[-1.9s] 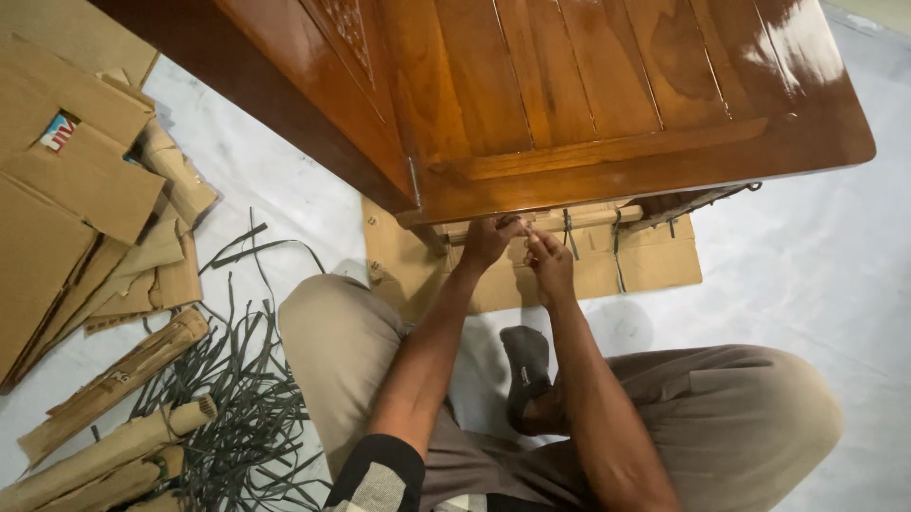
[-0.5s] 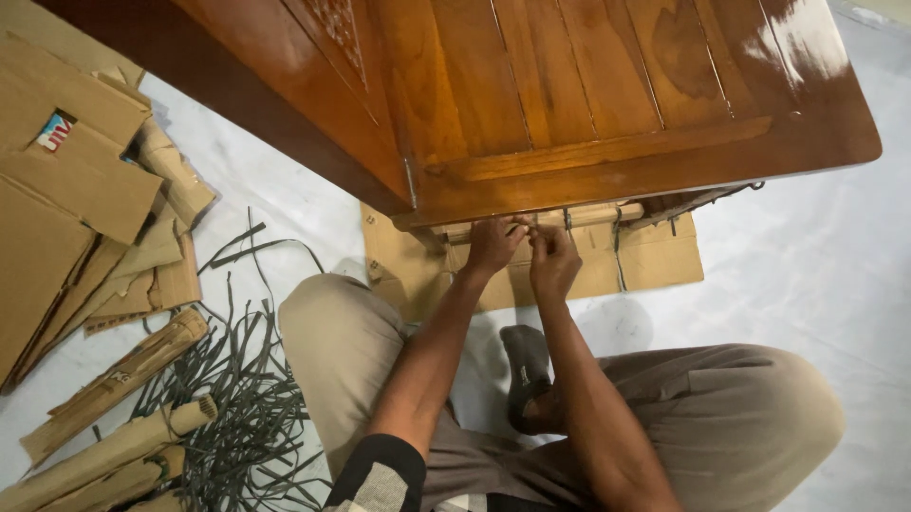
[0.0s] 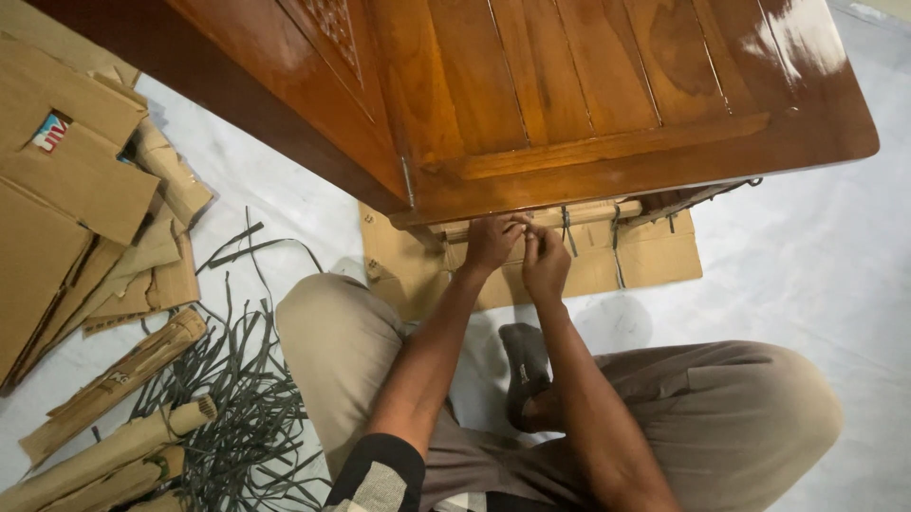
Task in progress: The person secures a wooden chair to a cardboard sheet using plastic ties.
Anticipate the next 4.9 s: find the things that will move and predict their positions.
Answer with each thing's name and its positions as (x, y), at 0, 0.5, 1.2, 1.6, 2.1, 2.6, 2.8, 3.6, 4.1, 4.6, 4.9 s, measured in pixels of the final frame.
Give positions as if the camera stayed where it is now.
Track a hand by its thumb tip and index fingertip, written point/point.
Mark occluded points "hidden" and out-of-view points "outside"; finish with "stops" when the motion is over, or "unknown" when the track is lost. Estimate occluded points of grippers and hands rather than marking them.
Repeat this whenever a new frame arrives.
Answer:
left hand: (523, 230)/(525, 226) (526, 229)/(525, 225) (528, 227)/(527, 224) (521, 218)/(515, 222) (517, 211)/(509, 220) (521, 209)/(510, 216) (523, 211)/(512, 215) (522, 214)/(513, 216) (522, 205)/(510, 213) (495, 252)/(492, 258) (453, 295)/(448, 301)
right hand: (532, 236)/(529, 234) (532, 239)/(529, 238) (528, 235)/(527, 223) (528, 240)/(529, 233) (527, 248)/(530, 247) (536, 242)/(530, 222) (529, 244)/(525, 218) (526, 242)/(523, 254) (520, 270)/(520, 276) (481, 298)/(489, 298) (451, 310)/(459, 309)

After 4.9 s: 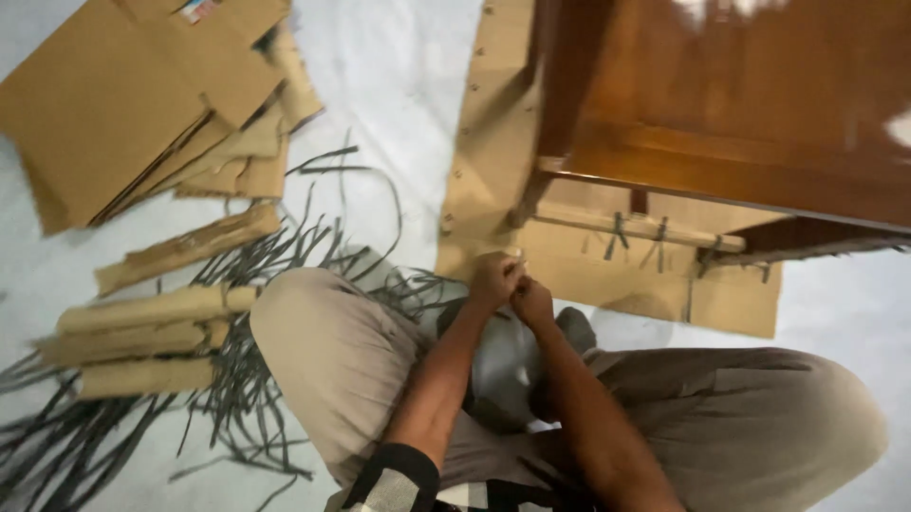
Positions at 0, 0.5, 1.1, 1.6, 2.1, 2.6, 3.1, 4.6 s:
black plastic tie: hidden (440, 274) (422, 280) (412, 224) (472, 267) (570, 246) (577, 250) (564, 243)
left hand: (523, 270)/(516, 274) (425, 275)/(425, 278) (386, 270)/(385, 264) (421, 248)/(421, 232) (453, 277)/(455, 271) (521, 257)/(527, 247) (561, 236)/(572, 217) (573, 226)/(570, 218)
right hand: (508, 287)/(514, 289) (448, 282)/(455, 280) (442, 270)/(454, 274) (443, 223)/(435, 231) (518, 221)/(507, 224) (592, 258)/(588, 252) (573, 266)/(572, 258) (550, 261)/(550, 251)

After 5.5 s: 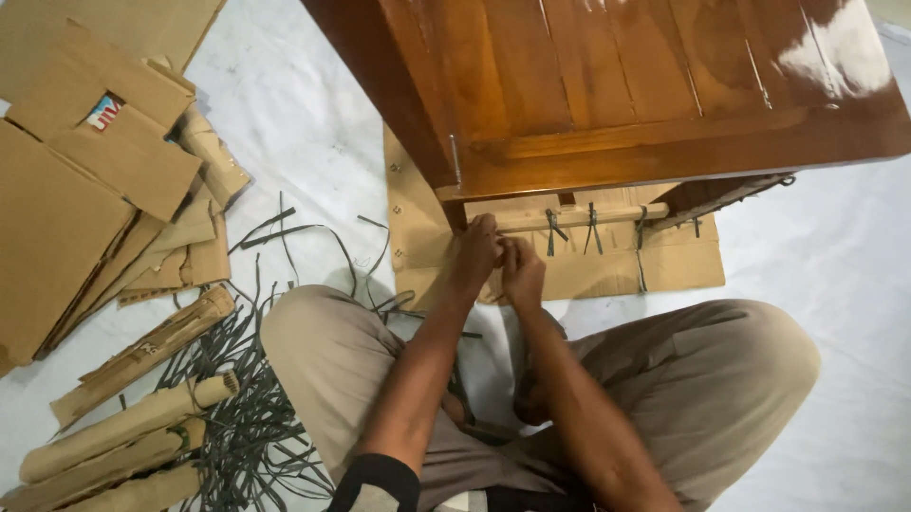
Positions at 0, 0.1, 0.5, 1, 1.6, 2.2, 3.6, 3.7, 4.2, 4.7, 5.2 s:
black plastic tie: (500, 239) (503, 235) (501, 216) (512, 224) (511, 229) (510, 233) (514, 232) (518, 229) (502, 234) stops
right hand: (507, 240)/(500, 246) (512, 225)/(501, 234) (501, 208)/(508, 212) (533, 200)/(514, 224) (503, 236)/(495, 238) (498, 245)/(498, 249) (511, 237)/(513, 240) (512, 235)/(517, 238) (506, 242)/(503, 240) stops

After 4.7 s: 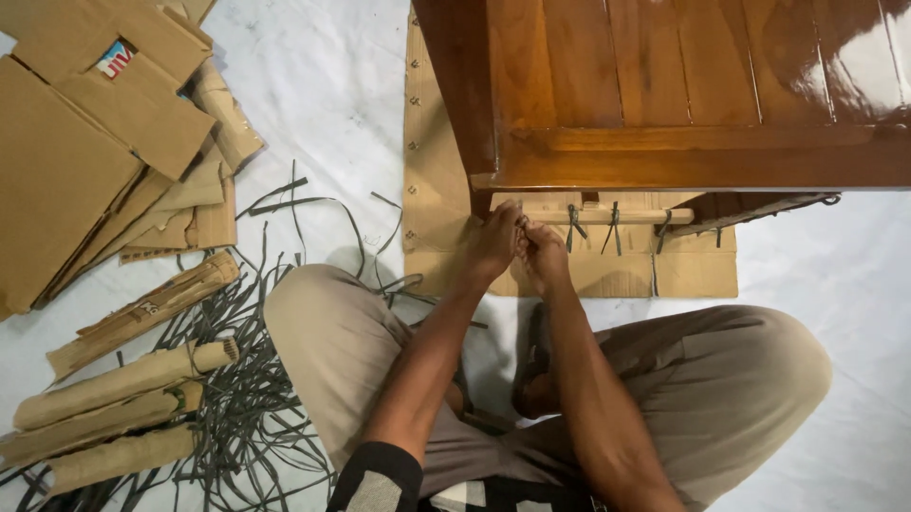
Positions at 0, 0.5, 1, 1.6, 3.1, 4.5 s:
left hand: (517, 228)/(518, 226) (524, 218)/(516, 225) (514, 208)/(513, 205) (513, 203)/(512, 204) (518, 224)/(521, 209) (508, 224)/(513, 218)

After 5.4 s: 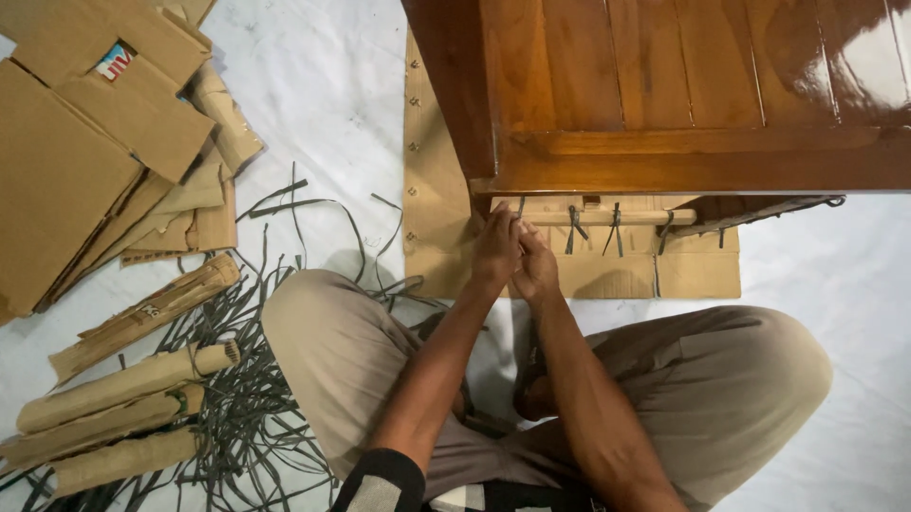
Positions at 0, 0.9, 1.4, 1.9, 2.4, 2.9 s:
black plastic tie: (520, 213) (518, 213) (517, 238) (518, 236) (515, 220) (526, 227)
left hand: (515, 228)/(512, 224) (512, 212)/(509, 215) (515, 225)/(510, 203) (511, 211)/(506, 199) (518, 225)/(512, 200) (522, 221)/(519, 221)
right hand: (521, 229)/(523, 222) (514, 241)/(514, 242) (517, 246)/(517, 251) (518, 256)/(519, 260) (516, 269)/(521, 273) (584, 223)/(581, 232)

